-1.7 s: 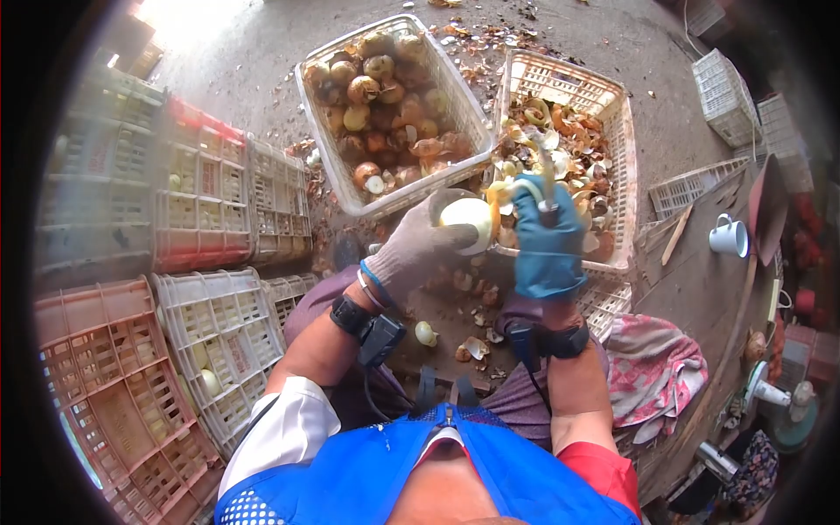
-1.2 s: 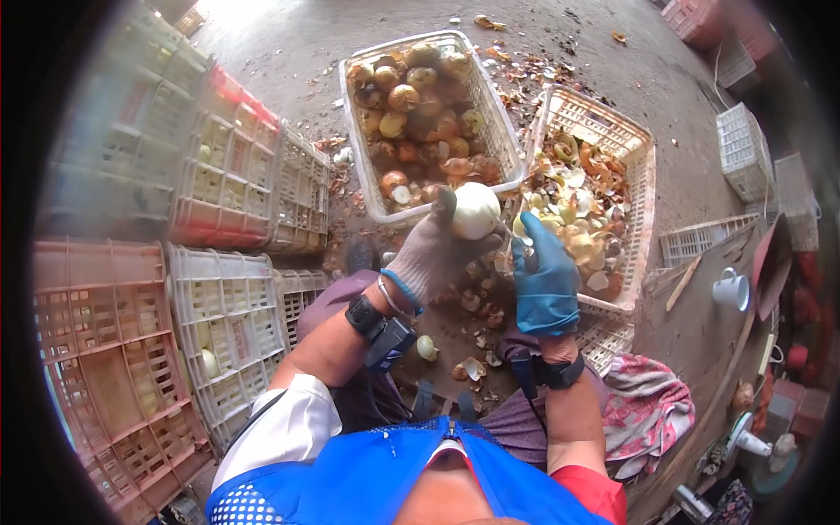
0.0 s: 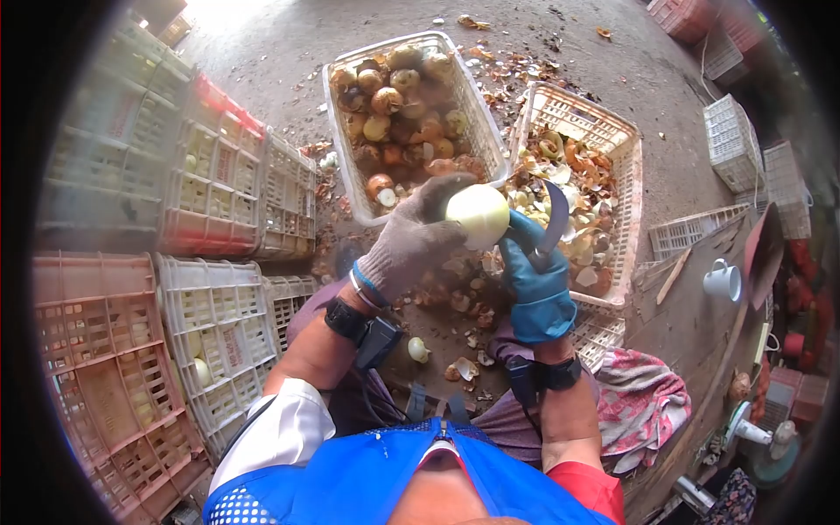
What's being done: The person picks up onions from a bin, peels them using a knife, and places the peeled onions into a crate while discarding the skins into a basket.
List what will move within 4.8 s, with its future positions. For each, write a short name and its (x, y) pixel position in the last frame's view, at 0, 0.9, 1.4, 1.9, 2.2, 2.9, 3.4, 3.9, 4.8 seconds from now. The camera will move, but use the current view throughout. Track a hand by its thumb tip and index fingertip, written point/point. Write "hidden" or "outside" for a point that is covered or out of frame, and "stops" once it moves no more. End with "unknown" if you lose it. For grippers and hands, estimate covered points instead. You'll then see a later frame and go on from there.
pale peeled onion: (478, 215) (454, 210) (447, 208) (450, 209) (455, 216) (482, 227) (461, 208) (456, 206) (481, 236)
curved-blade knife: (553, 228) (499, 239) (498, 239) (505, 240) (525, 216) (567, 219) (512, 241) (502, 235) (522, 234)
left hand: (467, 233)/(472, 178) (473, 238)/(447, 174) (467, 236)/(441, 176) (471, 236)/(443, 177) (471, 247)/(450, 183) (488, 235)/(486, 197) (467, 223)/(462, 180) (469, 225)/(455, 183) (495, 257)/(485, 203)
right hand: (503, 241)/(505, 213) (523, 254)/(514, 208) (526, 258)/(513, 211) (502, 248)/(509, 215) (492, 235)/(497, 218) (537, 226)/(537, 227) (528, 252)/(523, 211) (522, 250)/(525, 209) (512, 243)/(513, 230)

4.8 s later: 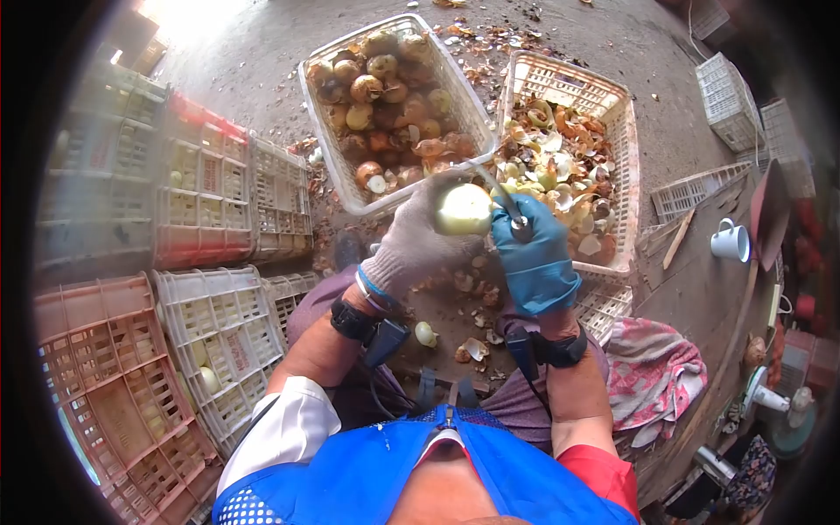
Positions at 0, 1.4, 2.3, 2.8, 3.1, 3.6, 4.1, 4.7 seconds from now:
pale peeled onion: (465, 211) (431, 180) (469, 212) (410, 179) (330, 174) hidden hidden hidden
curved-blade knife: (508, 205) (499, 193) (561, 182) (539, 175) (530, 167) (518, 166) (538, 168) (522, 142)
left hand: (482, 232)/(465, 176) (406, 174)/(434, 162) (485, 241)/(474, 185) (416, 175)/(412, 156) (323, 165)/(332, 151) unknown
right hand: (498, 215)/(498, 201) (477, 216)/(481, 204) (550, 191)/(560, 174) (521, 201)/(523, 190) (510, 208)/(512, 187) (490, 215)/(497, 193) (512, 199)/(513, 179) (500, 163)/(503, 149)

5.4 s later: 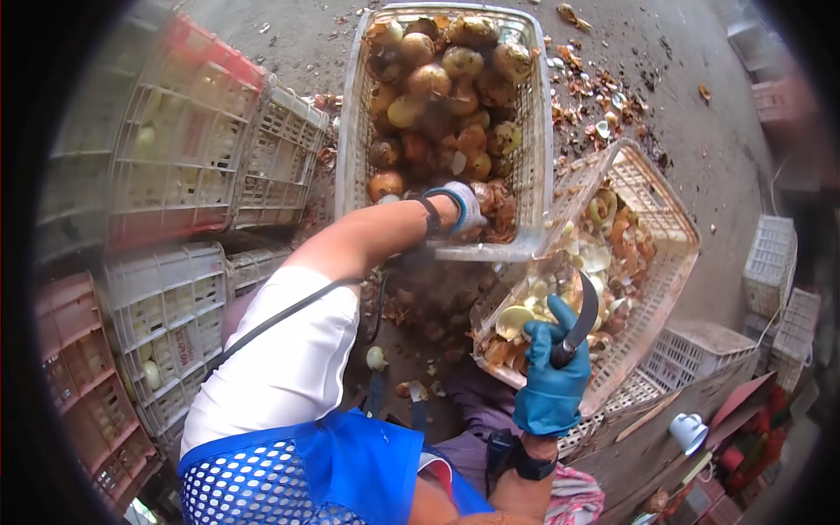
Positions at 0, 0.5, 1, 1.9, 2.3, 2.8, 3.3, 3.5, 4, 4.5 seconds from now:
large yellow onion: (469, 225) (473, 224) (490, 328) (435, 372) (427, 372) (431, 393) (430, 399) (428, 413) (433, 402) (424, 408)
curved-blade knife: (583, 322) (580, 335) (557, 375) (523, 384) (572, 385) (534, 384) (461, 390) (455, 395) (453, 408) (526, 377)
left hand: (484, 224)/(468, 216) (460, 237)/(480, 220) (472, 365)/(513, 292) (439, 408)/(456, 335) (431, 405)/(454, 336) (437, 423)/(466, 348) (424, 416)/(460, 359) (427, 432)/(465, 373) (426, 411)/(453, 383) (419, 430)/(449, 367)
right hand: (537, 329)/(553, 307) (538, 343)/(551, 318) (504, 391)/(531, 357) (473, 390)/(478, 374) (540, 392)/(581, 374) (489, 398)/(524, 368) (494, 414)/(496, 388) (494, 419)/(493, 394) (487, 424)/(490, 408) (489, 389)/(499, 366)

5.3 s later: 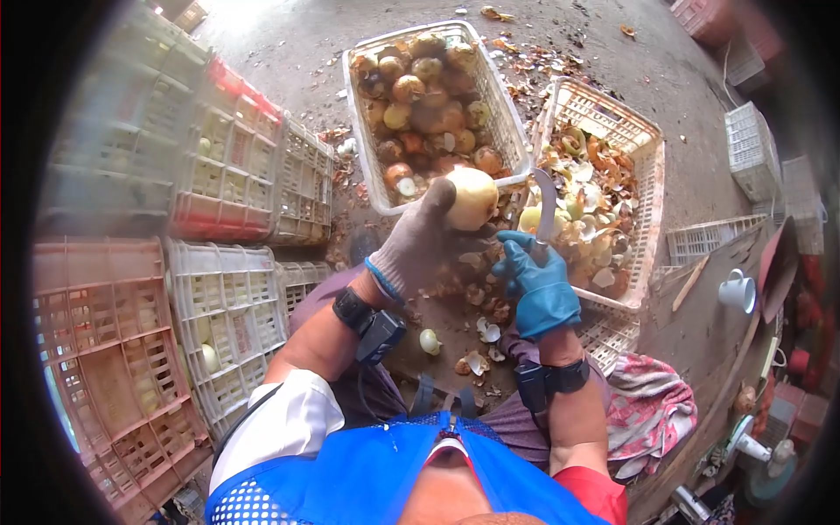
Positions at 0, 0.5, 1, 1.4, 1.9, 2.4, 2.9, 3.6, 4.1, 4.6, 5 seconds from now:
large yellow onion: (469, 198) (458, 192) (456, 193) (464, 187) (457, 201) (456, 210) (458, 212) (466, 212) (487, 234) (474, 213) (458, 199)
curved-blade knife: (546, 218) (512, 240) (512, 241) (516, 230) (510, 232) (513, 236) (508, 238) (541, 222) (495, 270) (527, 233) (518, 236)
left hand: (443, 181)/(479, 189) (410, 174)/(467, 177) (407, 175)/(466, 178) (463, 202)/(461, 161) (442, 194)/(466, 179) (428, 187)/(469, 185) (422, 188)/(475, 196) (445, 196)/(484, 199) (472, 215)/(509, 226) (489, 245)/(473, 178) (475, 216)/(458, 176)
right hand: (507, 243)/(501, 238) (506, 250)/(513, 225) (512, 254)/(514, 223) (507, 258)/(513, 237) (539, 258)/(532, 225) (551, 252)/(539, 217) (506, 266)/(503, 236) (506, 244)/(508, 227) (514, 255)/(517, 241) (519, 258)/(523, 235) (516, 261)/(521, 243)

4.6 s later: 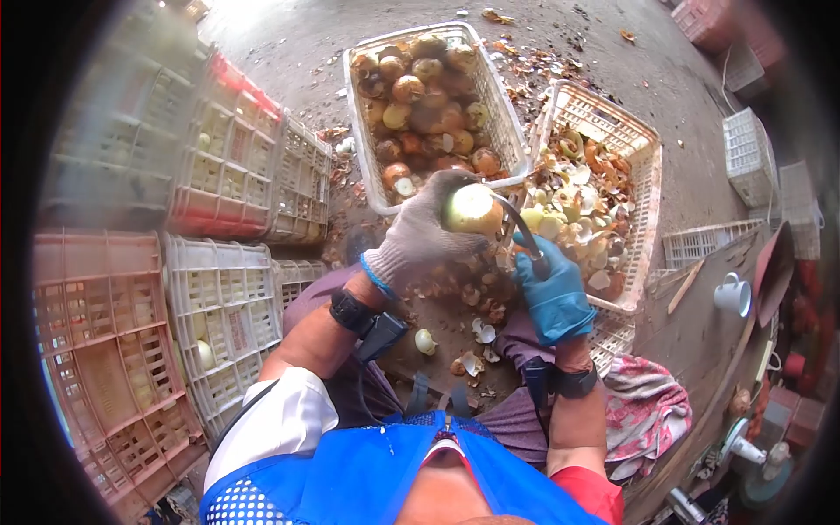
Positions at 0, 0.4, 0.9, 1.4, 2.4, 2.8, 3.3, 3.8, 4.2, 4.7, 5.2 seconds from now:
large yellow onion: (472, 213) (457, 199) (461, 201) (460, 205) (477, 214) (493, 233) (467, 198) (468, 197) (481, 216) (491, 229) (473, 210)
curved-blade knife: (525, 234) (515, 237) (511, 231) (544, 216) (553, 218) (577, 217) (520, 233) (522, 235) (563, 208) (552, 219) (536, 232)
left hand: (487, 245)/(472, 178) (473, 215)/(458, 176) (471, 212)/(463, 181) (470, 217)/(456, 179) (474, 222)/(481, 185) (494, 249)/(498, 203) (451, 206)/(473, 176) (454, 207)/(471, 170) (488, 244)/(481, 186) (499, 246)/(496, 202) (459, 201)/(475, 180)
right hand: (516, 258)/(520, 236) (514, 261)/(518, 244) (524, 253)/(524, 221) (523, 238)/(524, 229) (525, 232)/(534, 206) (545, 231)/(546, 224) (534, 257)/(532, 211) (525, 238)/(531, 210) (522, 226)/(530, 200) (525, 229)/(524, 223) (525, 240)/(541, 209)

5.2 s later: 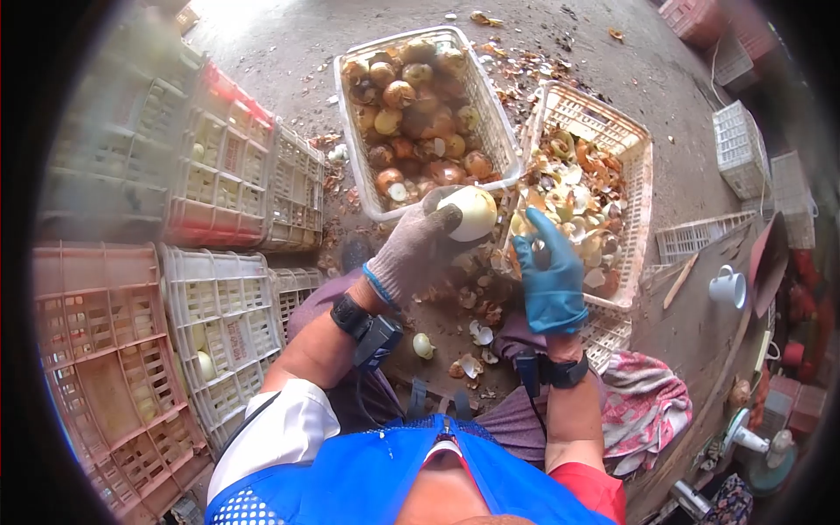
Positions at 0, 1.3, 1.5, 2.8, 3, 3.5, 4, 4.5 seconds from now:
large yellow onion: (467, 214) (460, 216) (456, 215) (474, 225) (474, 228) (480, 227) (484, 224) (455, 201)
curved-blade knife: (530, 234) (505, 238) (522, 222) (545, 217) (526, 228) (551, 212) (581, 214) (499, 239)
left hand: (453, 205)/(468, 184) (464, 218)/(461, 193) (462, 224)/(459, 190) (482, 241)/(476, 201) (480, 239)/(474, 201) (480, 236)/(478, 196) (475, 218)/(486, 197) (416, 183)/(465, 189)
right hand: (519, 242)/(534, 211) (537, 251)/(531, 221) (499, 250)/(497, 238) (515, 233)/(520, 227) (512, 237)/(517, 231) (520, 229)/(526, 208) (555, 230)/(556, 220) (492, 248)/(503, 211)

